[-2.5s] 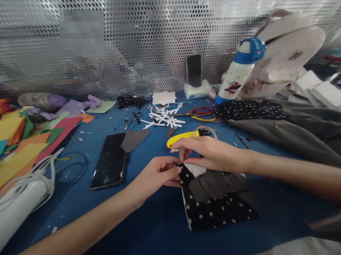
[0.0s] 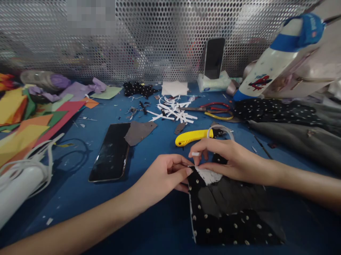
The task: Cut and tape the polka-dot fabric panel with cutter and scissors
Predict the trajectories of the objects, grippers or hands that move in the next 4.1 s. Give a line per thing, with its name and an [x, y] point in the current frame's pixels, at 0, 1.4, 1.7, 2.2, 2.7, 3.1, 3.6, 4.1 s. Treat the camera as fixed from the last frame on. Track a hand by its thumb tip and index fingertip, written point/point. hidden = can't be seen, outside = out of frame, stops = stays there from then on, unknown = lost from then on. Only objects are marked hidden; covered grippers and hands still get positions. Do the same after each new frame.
black polka-dot fabric panel: [232, 207] [233, 209] [235, 213] stops
small white piece of tape: [196, 154] [194, 157] [195, 159] [195, 159] [198, 158] [198, 161] [196, 166] [198, 164]
right hand: [200, 168]/[192, 158] [200, 170]/[192, 164] [201, 172]/[192, 166] [201, 175]/[193, 167] [202, 170]/[197, 164] [203, 171]/[196, 167] [201, 172]/[194, 171] [203, 172]/[196, 169]

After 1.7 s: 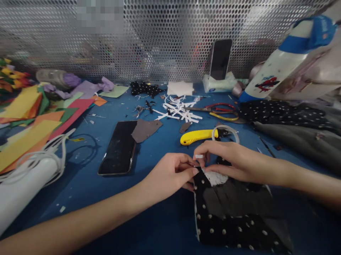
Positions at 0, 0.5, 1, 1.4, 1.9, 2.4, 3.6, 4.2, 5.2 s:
small white piece of tape: [199, 157] [200, 157] [203, 156] [203, 159] [200, 164] [203, 162] [201, 153] [202, 156] [201, 165]

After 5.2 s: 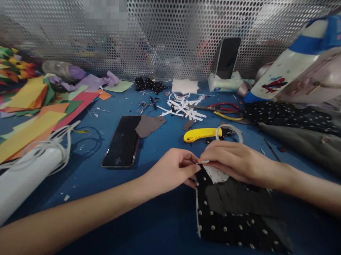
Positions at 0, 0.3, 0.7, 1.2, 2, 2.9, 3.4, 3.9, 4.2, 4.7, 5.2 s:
small white piece of tape: [205, 161] [208, 153] [207, 155] [210, 159] [210, 156] [215, 163] [206, 160] [209, 158] [210, 156] [213, 154] [207, 160]
right hand: [211, 166]/[202, 163] [211, 164]/[204, 158] [213, 165]/[204, 158] [212, 166]/[205, 162] [212, 165]/[206, 160] [215, 167]/[211, 168] [212, 166]/[201, 164] [211, 165]/[199, 166] [212, 165]/[199, 164] [217, 161]/[207, 159] [211, 167]/[203, 163]

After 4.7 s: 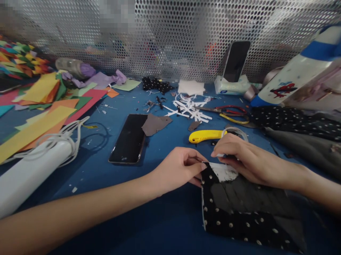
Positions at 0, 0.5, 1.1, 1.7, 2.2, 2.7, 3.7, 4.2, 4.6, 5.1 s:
black polka-dot fabric panel: [249, 206] [247, 207] [247, 208] [248, 211] [236, 216] [230, 217] [228, 213] [228, 212] [226, 211] [225, 215]
small white piece of tape: [220, 155] [213, 161] [206, 162] [208, 153] [208, 150] [209, 151] [217, 157] [218, 157] [214, 156] [266, 164]
left hand: [207, 166]/[210, 168] [209, 167]/[210, 170] [209, 167]/[213, 169] [210, 169]/[215, 169] [212, 169]/[214, 168] [214, 167]/[217, 168] [208, 169]/[214, 166] [208, 168]/[216, 164] [208, 167]/[215, 162] [209, 169]/[214, 165]
right hand: [224, 163]/[214, 160] [218, 168]/[210, 164] [215, 166]/[205, 165] [218, 165]/[204, 158] [215, 162]/[203, 157] [216, 160]/[204, 154] [219, 164]/[212, 161] [219, 164]/[215, 161] [218, 163]/[211, 159] [268, 169]/[258, 165]

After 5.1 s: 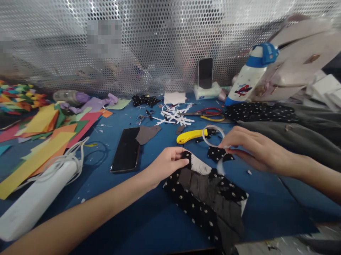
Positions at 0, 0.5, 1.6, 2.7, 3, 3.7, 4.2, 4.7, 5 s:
black polka-dot fabric panel: [205, 192] [208, 182] [206, 169] stops
small white piece of tape: [226, 147] [219, 139] hidden [190, 132] [200, 130] hidden hidden hidden hidden
left hand: [192, 161]/[197, 158] [191, 155]/[192, 149] [186, 147]/[191, 147] [172, 134]/[174, 136] [174, 135]/[178, 134] [180, 138]/[183, 129] [178, 136]/[182, 128] [175, 136]/[178, 139] [177, 145]/[179, 147]
right hand: [229, 151]/[221, 150] [224, 149]/[214, 142] [187, 137]/[185, 141] [180, 138]/[170, 135] [182, 133]/[183, 134] [183, 128]/[184, 128] [184, 129]/[185, 131] [186, 153]/[189, 155] [185, 156]/[188, 158]

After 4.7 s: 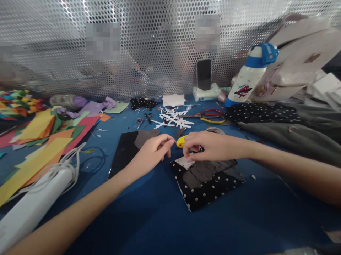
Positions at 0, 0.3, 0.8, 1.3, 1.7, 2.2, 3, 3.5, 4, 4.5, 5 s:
black polka-dot fabric panel: [206, 176] [206, 176] [206, 176] [208, 180] [204, 180] [204, 172] [208, 171] [210, 185] [205, 179] [205, 185] [205, 187]
left hand: [174, 141]/[178, 143] [177, 150]/[179, 152] [179, 153]/[181, 154] [182, 157]/[181, 161] [191, 168]/[184, 171] [189, 158]/[186, 167] [189, 157]/[191, 152] [188, 153]/[188, 163] [188, 153]/[182, 163] [188, 157]/[189, 163] [190, 157]/[190, 165]
right hand: [187, 159]/[190, 160] [186, 161]/[189, 163] [185, 162]/[190, 161] [193, 155]/[193, 154] [188, 157]/[189, 157] [187, 140]/[185, 147] [198, 138]/[199, 140] [195, 156]/[184, 159] [196, 157]/[181, 162] [191, 162]/[184, 167] [197, 161]/[184, 168]

